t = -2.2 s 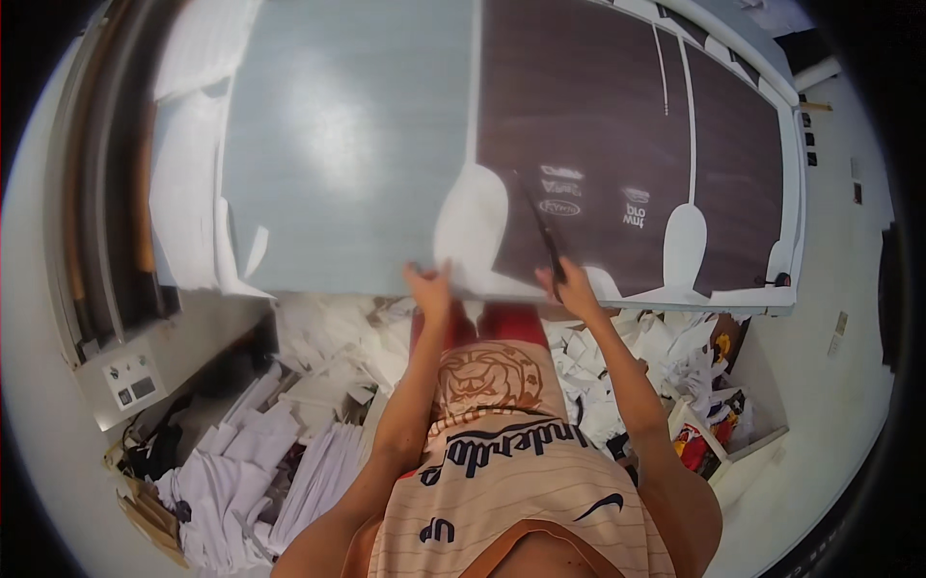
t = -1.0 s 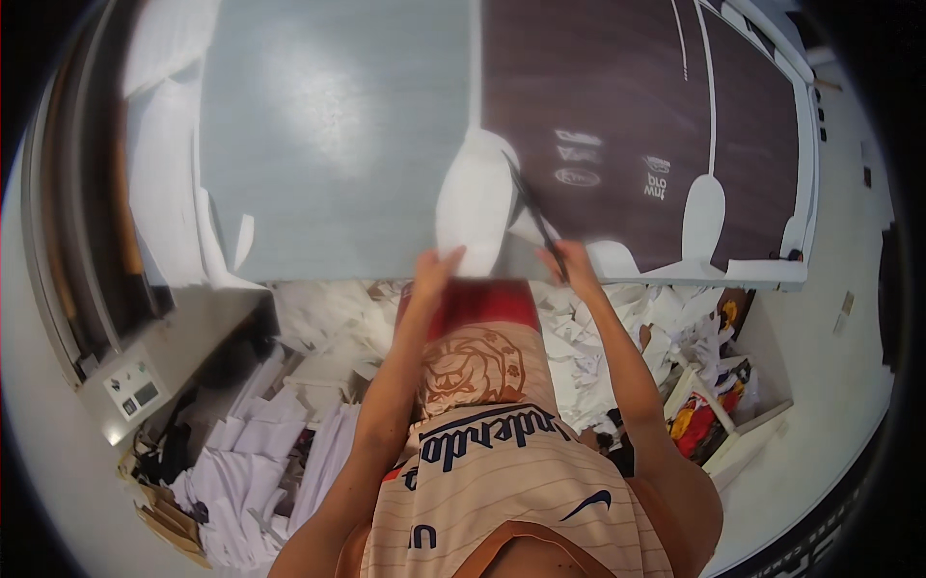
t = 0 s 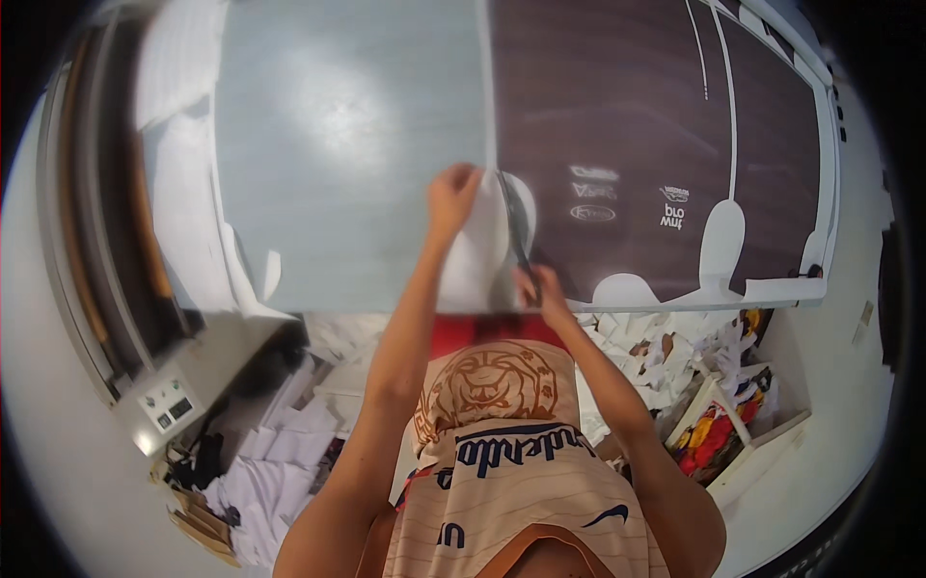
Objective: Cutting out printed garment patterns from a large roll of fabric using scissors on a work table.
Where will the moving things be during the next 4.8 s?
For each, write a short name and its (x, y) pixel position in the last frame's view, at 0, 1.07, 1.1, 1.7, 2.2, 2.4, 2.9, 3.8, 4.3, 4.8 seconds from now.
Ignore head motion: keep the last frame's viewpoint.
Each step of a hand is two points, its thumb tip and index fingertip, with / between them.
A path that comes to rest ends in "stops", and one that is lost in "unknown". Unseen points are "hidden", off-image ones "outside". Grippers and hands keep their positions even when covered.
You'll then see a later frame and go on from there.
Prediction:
black-handled scissors: (518, 243) (501, 200) (500, 196) (503, 127) (495, 62) (492, 31) outside (520, 103) (574, 229) (623, 254)
long white offcut with oval end: (482, 224) (478, 219) (475, 219) (477, 221) (495, 218) (495, 216) (497, 217) (364, 205) (340, 204) (374, 342)
left hand: (476, 169)/(470, 167) (488, 168)/(488, 172) (489, 168)/(489, 173) (485, 172)/(489, 178) (488, 170)/(486, 183) (488, 170)/(487, 183) (491, 171)/(491, 179) (340, 159)/(339, 165) (406, 50)/(401, 51) (365, 300)/(365, 284)
right hand: (512, 269)/(523, 287) (484, 218)/(497, 235) (484, 213)/(497, 231) (481, 132)/(496, 156) (476, 62)/(492, 84) (473, 32)/(489, 54) outside/(491, 7) (521, 134)/(517, 166) (566, 265)/(555, 289) (606, 297)/(603, 319)

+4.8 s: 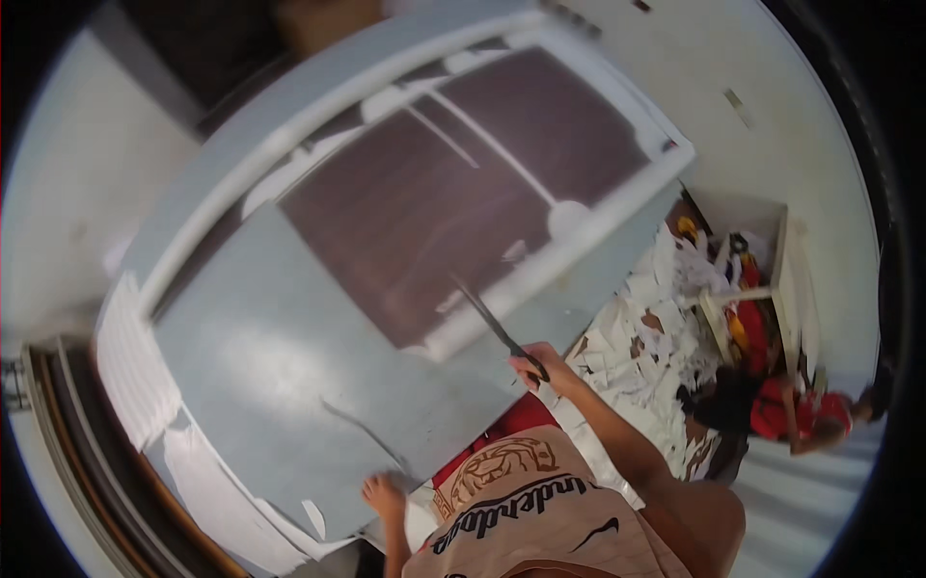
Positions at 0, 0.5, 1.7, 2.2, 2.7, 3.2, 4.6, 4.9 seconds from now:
black-handled scissors: (496, 328) (626, 273) (642, 278) (608, 215) (546, 150) (500, 105) (473, 73) (468, 68)
brown garment panel with logos: (417, 224) (434, 218) (478, 242) (453, 245) (422, 246) (418, 254) (413, 239) (413, 239)
left hand: (392, 485)/(383, 474) (544, 249)/(528, 256) (624, 289)/(625, 302) (618, 289)/(618, 298) (615, 283)/(615, 293) (614, 278)/(613, 286) (482, 96)/(465, 88) (482, 95)/(463, 88)
right hand: (509, 360)/(524, 372) (637, 302)/(645, 314) (647, 296)/(654, 304) (612, 232)/(626, 241) (549, 163)/(563, 172) (499, 111)/(510, 123) (488, 73)/(499, 70) (486, 64)/(492, 63)

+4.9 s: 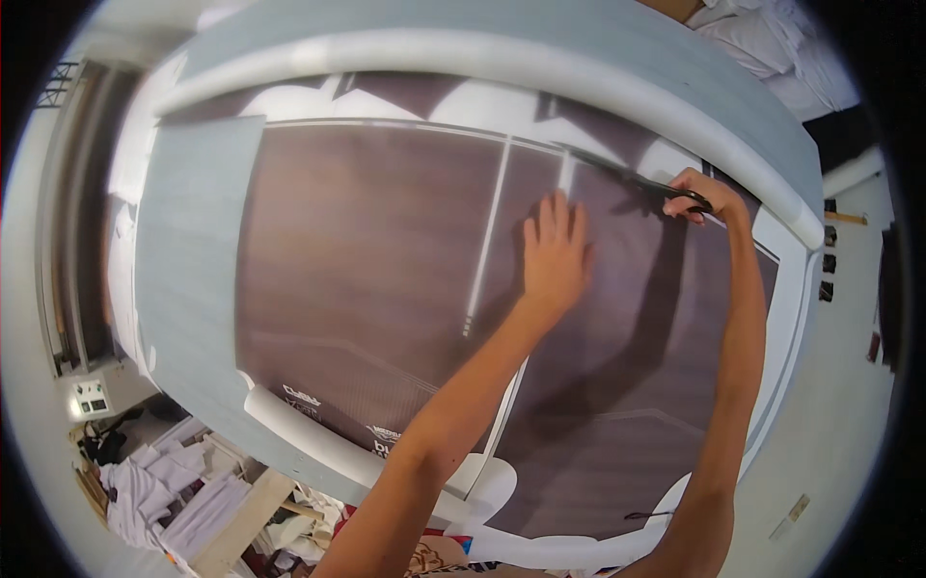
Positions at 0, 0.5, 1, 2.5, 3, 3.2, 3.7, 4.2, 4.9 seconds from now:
black-handled scissors: (637, 179) (634, 166) (609, 163) (380, 121) (305, 116) (241, 100) (540, 492) outside outside
brown garment panel with logos: (379, 267) (379, 267) (379, 267) (379, 267) (379, 267) (379, 267) (377, 306) (384, 323) (529, 548)
left hand: (593, 247)/(579, 205) (590, 249)/(578, 210) (590, 248)/(576, 210) (589, 261)/(577, 216) (596, 268)/(591, 227) (579, 261)/(572, 223) (424, 389)/(403, 325) (319, 475)/(324, 444) outside
right hand: (665, 209)/(680, 216) (665, 186)/(674, 190) (638, 184)/(650, 192) (389, 129)/(428, 134) (324, 111)/(336, 121) (258, 132)/(291, 121) (511, 534)/(523, 543) outside outside

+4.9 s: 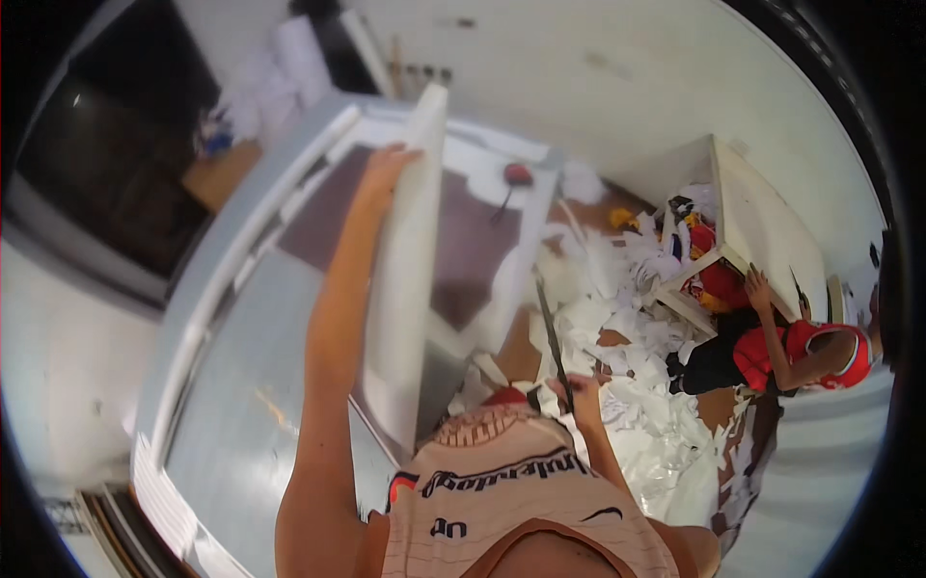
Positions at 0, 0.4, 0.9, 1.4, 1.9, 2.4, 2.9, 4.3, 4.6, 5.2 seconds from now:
black-handled scissors: (554, 344) (618, 400) (514, 358) (280, 500) (208, 517) (194, 511) (198, 507) (505, 352) (493, 331) (488, 320)
brown garment panel with logos: (405, 275) (777, 208) hidden hidden hidden hidden hidden hidden hidden hidden
long white roll of printed material: (231, 253) (231, 253) (231, 253) (231, 253) (231, 253) (159, 459) (209, 312) stops
right hand: (549, 381)/(557, 395) (595, 405)/(591, 421) (527, 390)/(533, 400) (298, 509)/(304, 502) (187, 508)/(182, 501) (156, 464)/(152, 464) (172, 483)/(162, 481) (516, 369)/(523, 380) (499, 349)/(508, 356) (490, 333)/(502, 336)

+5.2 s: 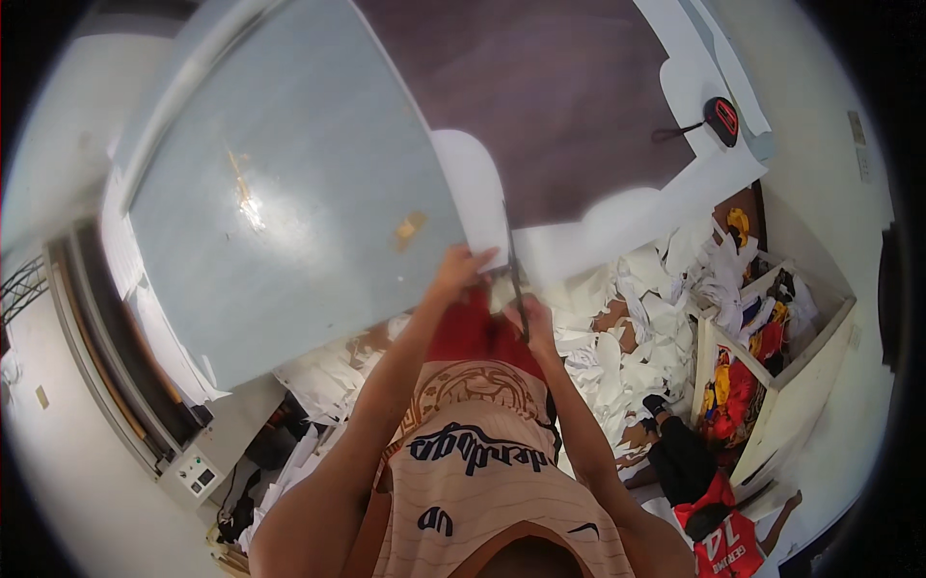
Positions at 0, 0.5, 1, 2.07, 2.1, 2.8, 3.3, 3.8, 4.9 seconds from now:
black-handled scissors: (517, 282) (500, 218) (480, 172) (758, 172) (758, 173) (744, 165) (752, 257) (727, 239) (719, 178)
plain brown garment panel: (528, 87) (528, 87) (528, 87) (528, 87) (528, 87) (528, 87) (528, 87) (528, 63) (519, 62)
red and black tape measure: (721, 120) (721, 120) (721, 120) (721, 120) (721, 120) (548, 83) (535, 104) stops
small curved white offcut: (475, 195) (461, 193) (455, 194) (386, 218) stops
left hand: (493, 252)/(490, 261) (476, 254)/(478, 258) (467, 249)/(467, 256) (679, 137)/(662, 98) (708, 142)/(693, 87) (598, 76)/(545, 53) (723, 216)/(719, 236) (698, 208)/(688, 206) (690, 207)/(684, 206)
right hand: (503, 305)/(513, 318) (500, 252)/(516, 264) (496, 208)/(519, 209) (753, 197)/(756, 215) (758, 198)/(760, 215) (750, 198)/(755, 206) (762, 279)/(771, 292) (727, 267)/(732, 277) (722, 200)/(728, 212)

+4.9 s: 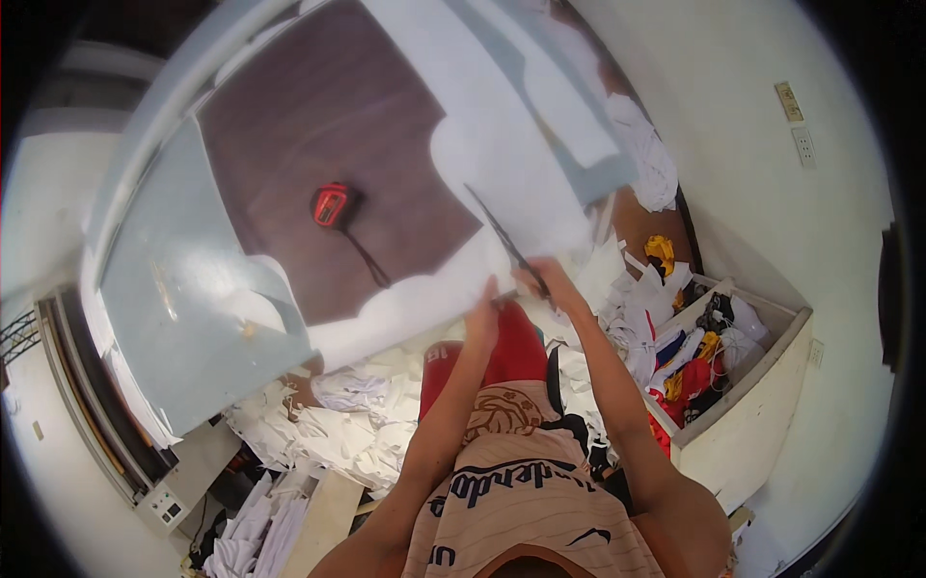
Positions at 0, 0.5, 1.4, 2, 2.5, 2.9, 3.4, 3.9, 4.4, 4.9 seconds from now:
black-handled scissors: (509, 246) (476, 207) (466, 171) (461, 144) (456, 113) (448, 94) (429, 67) (401, 26) (377, 0) outside
plain brown garment panel: (330, 162) (327, 153) (328, 144) (319, 142) (330, 130) (319, 102) (316, 102) (308, 86) (308, 78) (308, 73)
left hand: (492, 280)/(491, 278) (484, 283)/(487, 277) (476, 297)/(479, 289) (474, 289)/(473, 287) (485, 289)/(486, 293) (458, 143)/(444, 149) (464, 132)/(450, 132) (463, 123)/(450, 128) stops
right hand: (510, 272)/(529, 282) (471, 231)/(485, 251) (459, 186)/(470, 211) (456, 164)/(481, 182) (447, 134)/(468, 152) (446, 117)/(465, 131) (426, 86)/(449, 98) (393, 36)/(416, 50) (368, 7)/(391, 18) outside

